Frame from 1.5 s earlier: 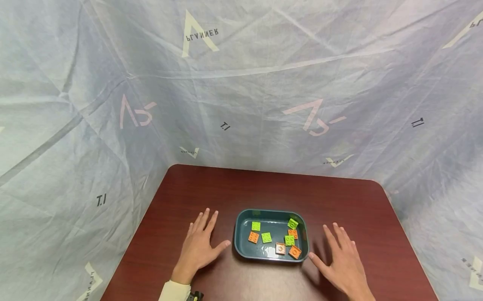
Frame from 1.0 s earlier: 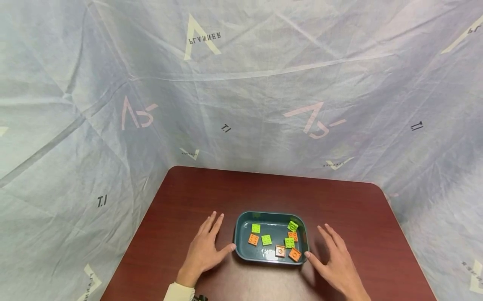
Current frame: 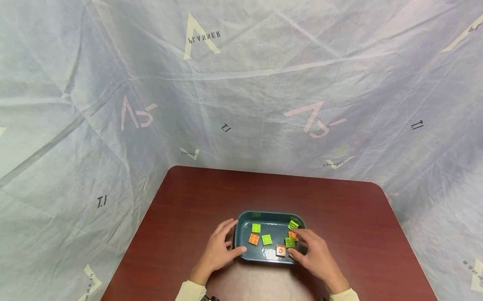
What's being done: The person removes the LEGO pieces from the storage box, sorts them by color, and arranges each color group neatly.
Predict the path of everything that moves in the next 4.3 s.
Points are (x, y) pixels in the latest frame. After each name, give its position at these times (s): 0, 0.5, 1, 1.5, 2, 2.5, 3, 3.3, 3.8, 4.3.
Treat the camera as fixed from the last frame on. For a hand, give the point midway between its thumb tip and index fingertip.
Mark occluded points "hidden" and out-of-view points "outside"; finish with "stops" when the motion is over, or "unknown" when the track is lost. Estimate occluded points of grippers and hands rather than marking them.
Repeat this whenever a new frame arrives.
orange square LEGO brick: (281, 251) (281, 251) (281, 249) (280, 249) (279, 250) (279, 246) (280, 241) (281, 239) (282, 234) (285, 231)
right hand: (291, 242) (281, 242) (277, 248) (276, 250) (277, 251) (276, 248) (278, 242) (280, 238) (281, 236) (284, 233)

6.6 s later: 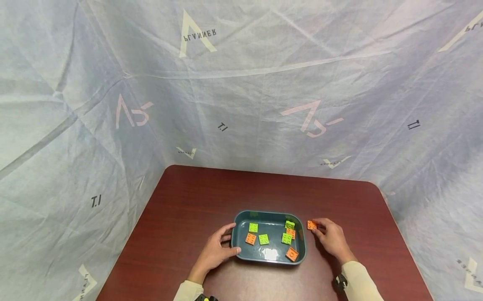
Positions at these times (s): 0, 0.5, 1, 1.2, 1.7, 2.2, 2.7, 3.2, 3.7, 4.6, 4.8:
right hand: (314, 226) (314, 226) (314, 224) (314, 223) (305, 222) (289, 230) (283, 243) (287, 252) (288, 258) stops

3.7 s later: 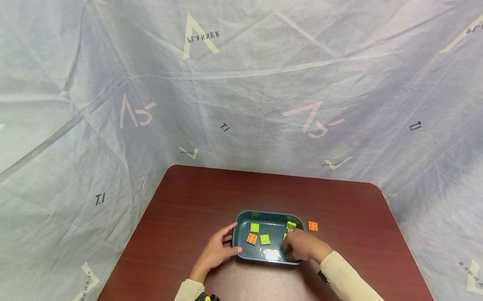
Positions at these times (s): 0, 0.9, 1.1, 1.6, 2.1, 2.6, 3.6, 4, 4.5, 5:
orange square LEGO brick: hidden (288, 257) (287, 257) (285, 246) (284, 240) (286, 238) (291, 228) (299, 228) (310, 224) (318, 223)
right hand: (289, 258) (289, 256) (288, 256) (285, 246) (283, 242) (282, 241) (289, 230) (296, 230) (308, 226) (316, 224)

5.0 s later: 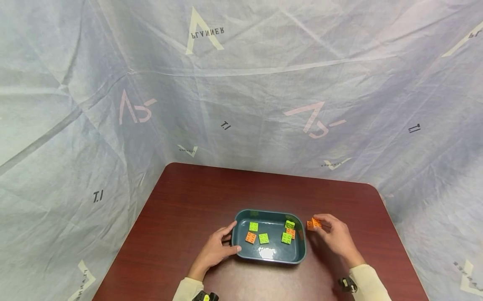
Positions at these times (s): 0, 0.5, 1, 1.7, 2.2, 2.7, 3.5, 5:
right hand: (315, 224) (321, 224) (323, 227) (322, 227) (322, 228) (320, 226) (312, 219) (267, 232)

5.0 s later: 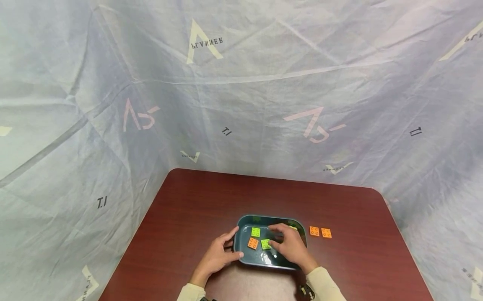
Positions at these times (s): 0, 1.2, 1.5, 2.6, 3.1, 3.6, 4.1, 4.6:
lime green square LEGO brick: (266, 244) (266, 244) (266, 243) (276, 236) (284, 230) (291, 229) (302, 229) (311, 232)
right hand: (269, 237) (263, 245) (263, 244) (273, 237) (281, 232) (289, 231) (301, 230) (309, 233)

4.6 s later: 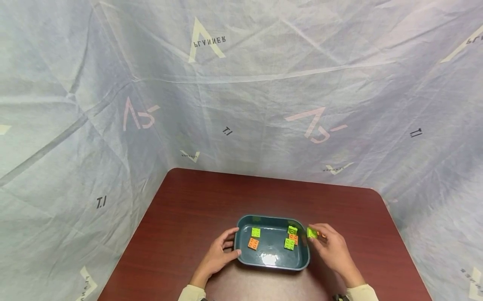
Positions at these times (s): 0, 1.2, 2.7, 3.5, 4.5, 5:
lime green square LEGO brick: (312, 232) (316, 244) (315, 246) hidden hidden (315, 246)
right hand: (310, 234) (313, 245) (313, 245) (311, 236) (285, 232) (265, 238)

